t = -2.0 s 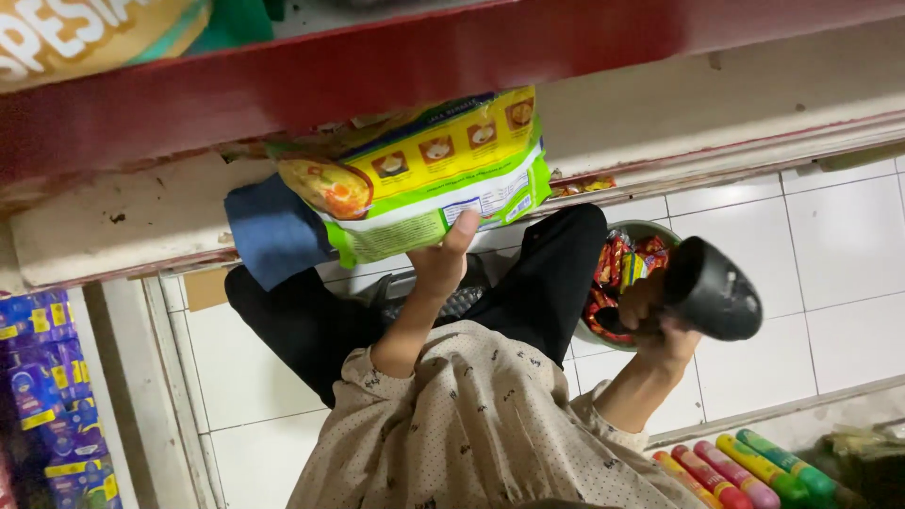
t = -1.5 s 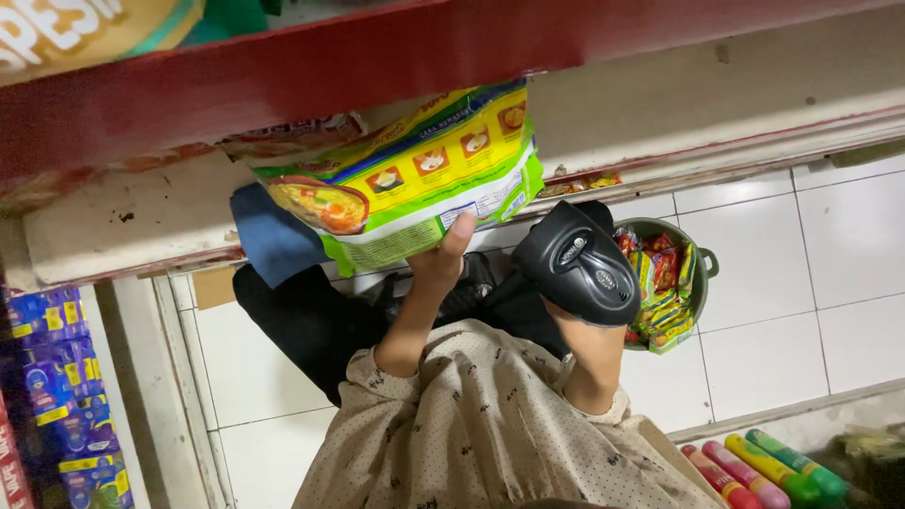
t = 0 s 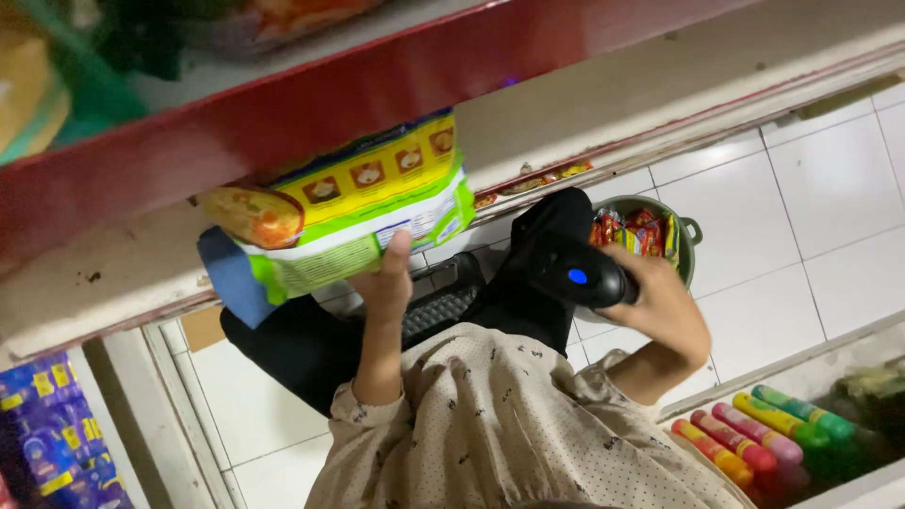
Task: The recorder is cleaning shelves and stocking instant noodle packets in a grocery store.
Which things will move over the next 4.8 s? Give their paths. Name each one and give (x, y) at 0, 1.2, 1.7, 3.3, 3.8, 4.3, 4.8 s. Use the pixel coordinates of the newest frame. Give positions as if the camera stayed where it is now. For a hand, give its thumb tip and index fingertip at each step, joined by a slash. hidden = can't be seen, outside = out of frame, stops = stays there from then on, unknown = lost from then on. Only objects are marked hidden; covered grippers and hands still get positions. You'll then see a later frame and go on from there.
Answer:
green and yellow noodle packet: (349, 208) (454, 215) (472, 129) (384, 125) stops
black barcode scanner: (580, 276) (668, 157) stops
green and yellow noodle packet: hidden hidden hidden (743, 249) (678, 254) (720, 290) (602, 258)
left hand: (405, 236)/(370, 205) (434, 217)/(419, 192) (446, 208)/(391, 157) unknown
right hand: (589, 300)/(598, 264) (668, 195)/(633, 166) (486, 158)/(505, 110) (693, 243)/(715, 241) (659, 273)/(680, 261) (751, 325)/(741, 311) (669, 253)/(630, 227)

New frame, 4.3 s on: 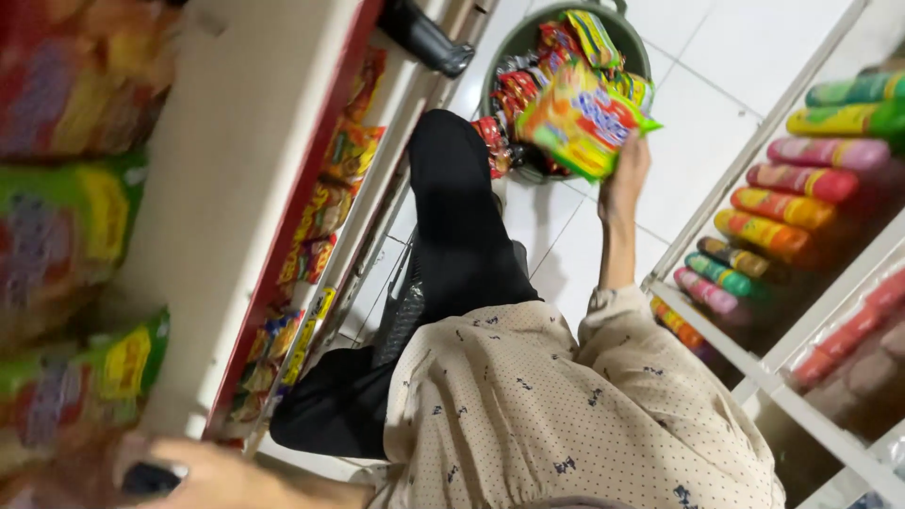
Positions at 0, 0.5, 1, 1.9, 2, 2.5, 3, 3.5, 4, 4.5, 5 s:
green and yellow noodle packet: (583, 120) (313, 361) (190, 445) (107, 301) (103, 311) (126, 319) (140, 320) (159, 290) (152, 309) (143, 287) (134, 267)
black plastic stool: (417, 300) (417, 300) (417, 300) (417, 300) (417, 300) (417, 300) (417, 300) (417, 300) (417, 300) (403, 314) (435, 321)
left hand: (170, 445)/(128, 465) (299, 442)/(239, 423) outside/(162, 508) (89, 355)/(81, 355) (77, 362)/(63, 362) (127, 356)/(80, 367) (134, 342)/(102, 362) (154, 324)/(122, 316) (228, 347)/(199, 345) (394, 342)/(384, 338) (439, 350)/(421, 341)
right hand: (630, 136)/(618, 123) (347, 320)/(328, 290) (192, 389)/(187, 363) (73, 227)/(72, 213) (66, 238)/(62, 220) (147, 290)/(73, 238) (138, 300)/(103, 255) (165, 281)/(122, 245) (155, 288)/(111, 243) (209, 239)/(194, 218) (237, 272)/(218, 248)

